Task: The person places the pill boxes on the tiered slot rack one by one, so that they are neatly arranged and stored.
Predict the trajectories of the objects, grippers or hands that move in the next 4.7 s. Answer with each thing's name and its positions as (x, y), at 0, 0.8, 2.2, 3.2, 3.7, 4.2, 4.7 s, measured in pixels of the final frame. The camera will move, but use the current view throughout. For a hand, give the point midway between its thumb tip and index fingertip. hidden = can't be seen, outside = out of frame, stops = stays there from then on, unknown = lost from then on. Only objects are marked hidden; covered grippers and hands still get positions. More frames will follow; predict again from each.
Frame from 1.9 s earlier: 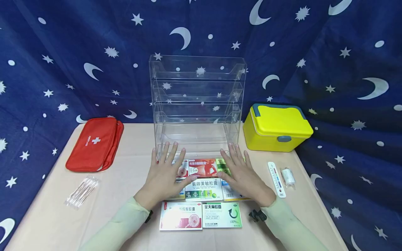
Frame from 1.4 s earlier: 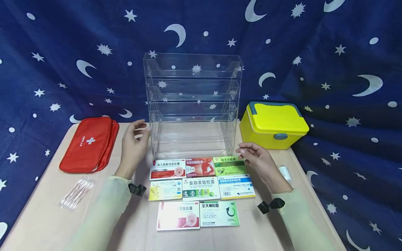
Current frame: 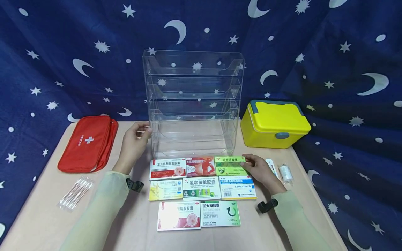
lime green pill box: (231, 166) (223, 134) (167, 59) stops
blue and white pill box: (237, 188) (237, 188) (237, 188) (237, 188) (237, 186) (239, 177) (239, 179)
right hand: (247, 159) (244, 125) (187, 49) (252, 170) (252, 181) (256, 175) (260, 176)

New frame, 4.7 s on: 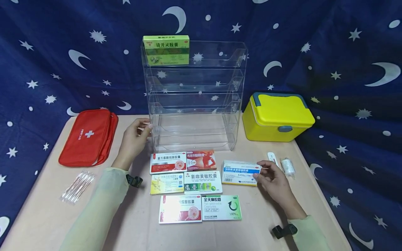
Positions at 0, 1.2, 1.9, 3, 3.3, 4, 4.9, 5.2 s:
blue and white pill box: (241, 174) (223, 31) (218, 47) stops
white and green pill box with circular arrow: (221, 207) (221, 207) (221, 207) (221, 207) (221, 207) (221, 207) (218, 160) (200, 99)
right hand: (261, 170) (250, 18) (242, 32) (238, 162) (233, 180) (236, 202) (237, 150) (221, 93)

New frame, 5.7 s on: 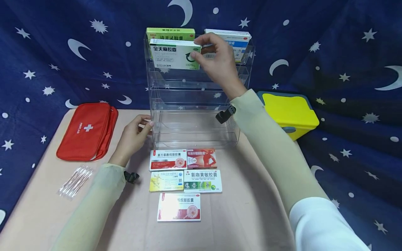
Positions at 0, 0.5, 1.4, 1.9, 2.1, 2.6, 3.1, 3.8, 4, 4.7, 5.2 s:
white and green pill box with circular arrow: (175, 54) (172, 70) (172, 74) stops
white pill box with green picture strip: (203, 181) (203, 181) (203, 181) (203, 181) (203, 181) (203, 181) (204, 182) (206, 177) (207, 177) (223, 79) (223, 60)
right hand: (197, 47) (189, 61) (199, 69) (218, 150) (223, 166) (224, 176) (224, 179) (227, 176) (227, 175) (249, 76) (248, 50)

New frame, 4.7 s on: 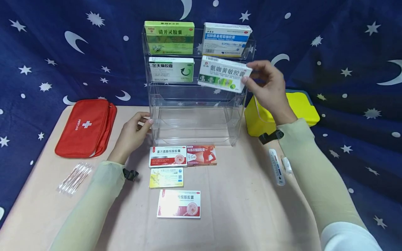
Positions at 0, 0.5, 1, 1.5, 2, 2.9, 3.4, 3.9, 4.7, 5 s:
white pill box with green picture strip: (224, 74) (223, 55) (219, 65) (219, 67) (222, 69) stops
white and red pill box: (179, 204) (179, 204) (179, 204) (179, 204) (179, 204) (179, 203) (186, 201) (186, 207) (179, 81) (171, 88)
right hand: (249, 71) (248, 45) (242, 52) (243, 56) (232, 104) (196, 199) (204, 195) (205, 197) (200, 78) (192, 81)

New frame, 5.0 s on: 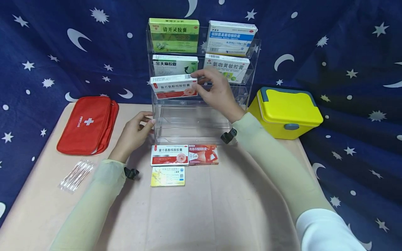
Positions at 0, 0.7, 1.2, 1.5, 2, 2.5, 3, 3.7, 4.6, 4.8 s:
small red pill box: (203, 155) (203, 155) (202, 155) (205, 160) (206, 160) (209, 157) (209, 160) (219, 124) (221, 91) (222, 91)
right hand: (196, 80) (200, 90) (212, 158) (216, 167) (222, 156) (225, 155) (227, 158) (241, 125) (240, 86) (241, 86)

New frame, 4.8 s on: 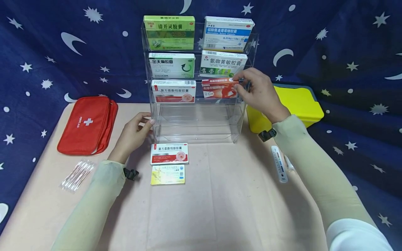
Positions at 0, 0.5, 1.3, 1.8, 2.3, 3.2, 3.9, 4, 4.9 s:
yellow and white pill box: (168, 175) (168, 175) (171, 181) (171, 181) (173, 177) (174, 179) (176, 107) (174, 108) (172, 117)
right hand: (239, 82) (212, 131) (186, 187) (187, 177) (189, 174) (191, 177) (195, 106) (191, 107) (187, 133)

